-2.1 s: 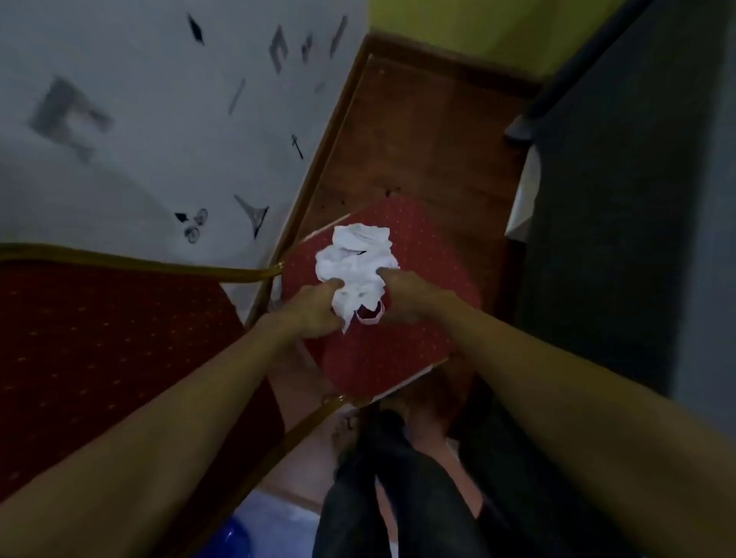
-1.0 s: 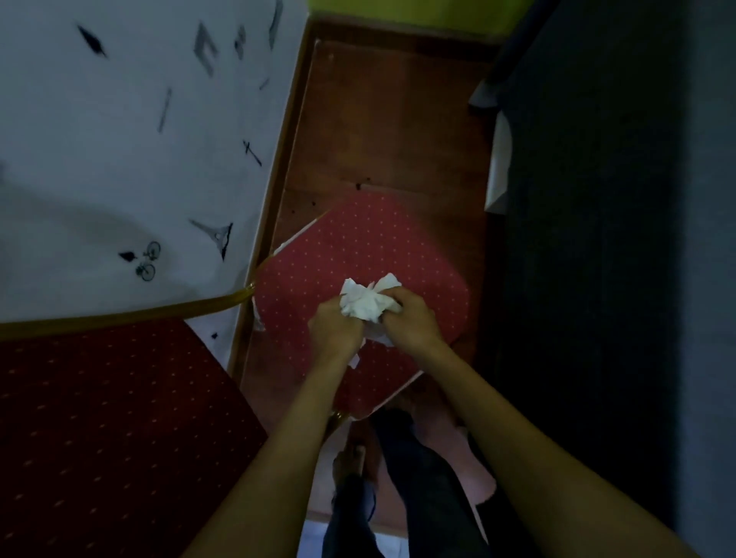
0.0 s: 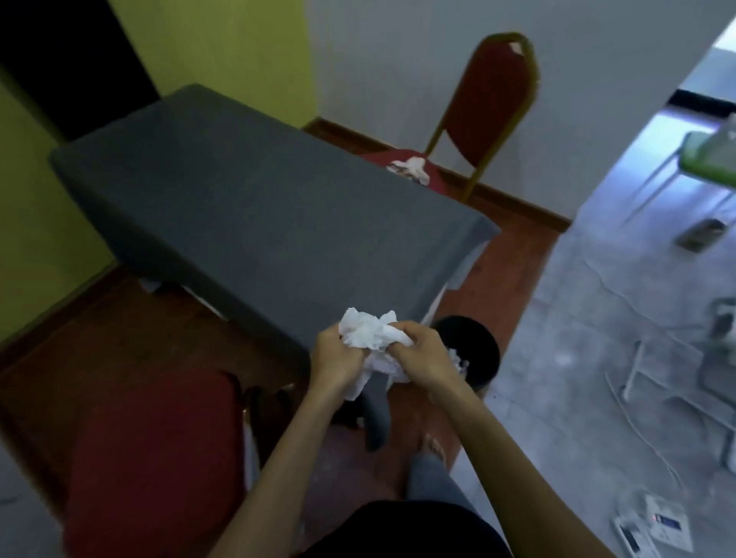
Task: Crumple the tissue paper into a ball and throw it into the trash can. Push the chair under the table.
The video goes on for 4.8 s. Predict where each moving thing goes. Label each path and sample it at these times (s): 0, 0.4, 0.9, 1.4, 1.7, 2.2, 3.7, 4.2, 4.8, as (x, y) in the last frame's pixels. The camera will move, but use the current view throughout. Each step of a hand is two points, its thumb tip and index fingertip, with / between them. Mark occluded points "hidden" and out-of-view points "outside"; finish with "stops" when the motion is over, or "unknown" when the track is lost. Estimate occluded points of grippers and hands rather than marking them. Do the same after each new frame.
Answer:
white tissue paper: (371, 338) (454, 327) (456, 352) stops
red chair with gold frame: (155, 466) (155, 466) (155, 466) (155, 466) (155, 466) (155, 466) outside (126, 508) (133, 389)
left hand: (373, 326)/(374, 334) (469, 295)/(468, 308) (461, 332)/(451, 329) (458, 340)/(461, 332) (476, 303)/(482, 294) (351, 291)/(356, 273) outside outside outside
right hand: (386, 345)/(378, 338) (483, 326)/(478, 319) (466, 350)/(465, 352) (477, 359)/(474, 351) (480, 326)/(475, 320) (384, 314)/(379, 309) outside outside (8, 484)/(17, 430)

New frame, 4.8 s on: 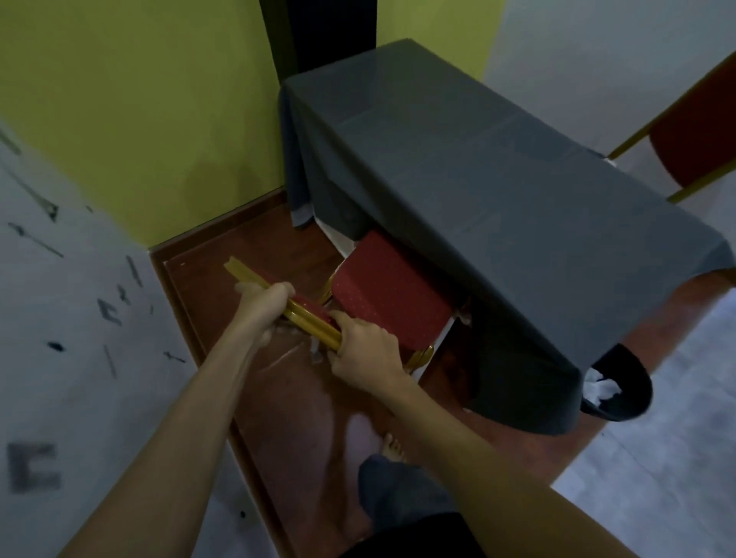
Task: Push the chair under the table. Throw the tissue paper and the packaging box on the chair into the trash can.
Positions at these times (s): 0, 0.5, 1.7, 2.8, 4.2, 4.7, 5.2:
red chair with gold frame: (362, 305) (356, 248) (354, 218) (382, 235) stops
left hand: (293, 292)/(267, 288) (308, 214)/(282, 208) (350, 185)/(341, 192) outside/(731, 333) outside (723, 142)/(711, 143) (633, 149)/(620, 151)
right hand: (328, 348)/(330, 308) (338, 265)/(337, 232) (387, 250)/(390, 225) outside outside outside/(731, 123) (650, 145)/(631, 139)

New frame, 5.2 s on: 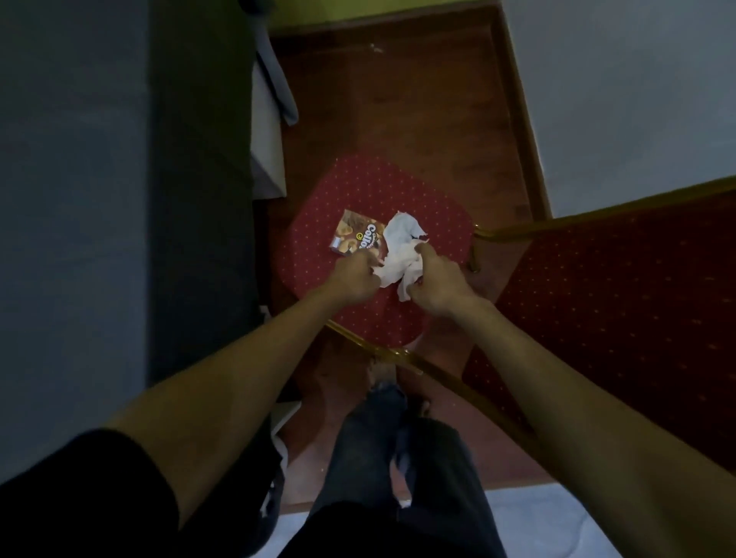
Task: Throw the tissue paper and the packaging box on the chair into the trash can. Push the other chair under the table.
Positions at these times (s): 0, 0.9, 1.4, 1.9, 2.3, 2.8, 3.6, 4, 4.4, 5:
crumpled white tissue: (401, 253) (402, 307) (280, 395) outside outside (239, 495) (252, 488) stops
small brown snack box: (358, 235) (363, 297) (215, 445) outside outside (244, 492) stops
red chair with gold frame: (460, 293) (460, 293) (460, 293) (460, 293) (460, 293) (460, 293) (460, 293) (460, 293) (453, 269) (402, 251)
left hand: (375, 278)/(374, 265) (368, 298)/(339, 285) (261, 547)/(214, 501) outside outside outside outside outside outside/(727, 399) (670, 415)/(611, 312)
right hand: (412, 287)/(418, 250) (403, 305)/(412, 294) (274, 485)/(251, 462) outside outside (218, 542)/(214, 511) outside (437, 547)/(424, 527) outside (714, 288)/(694, 255)

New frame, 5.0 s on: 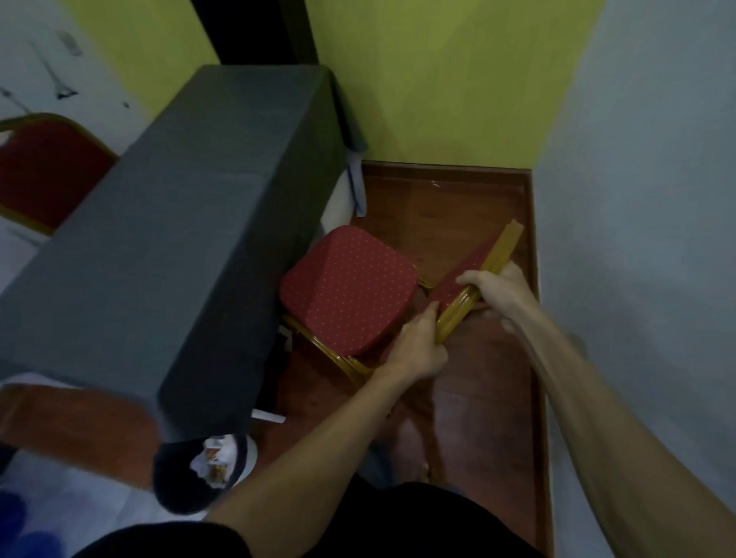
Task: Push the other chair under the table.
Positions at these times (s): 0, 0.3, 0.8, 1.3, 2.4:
red chair with gold frame: (391, 301) (373, 265) (368, 216) (347, 188) (324, 177)
left hand: (439, 350)/(433, 300) (443, 305)/(427, 260) (454, 242)/(428, 202) (391, 222)/(375, 187) (325, 217)/(312, 204)
right hand: (457, 281)/(467, 275) (444, 235)/(450, 230) (443, 170)/(443, 162) (388, 145)/(407, 149) (322, 142)/(351, 130)

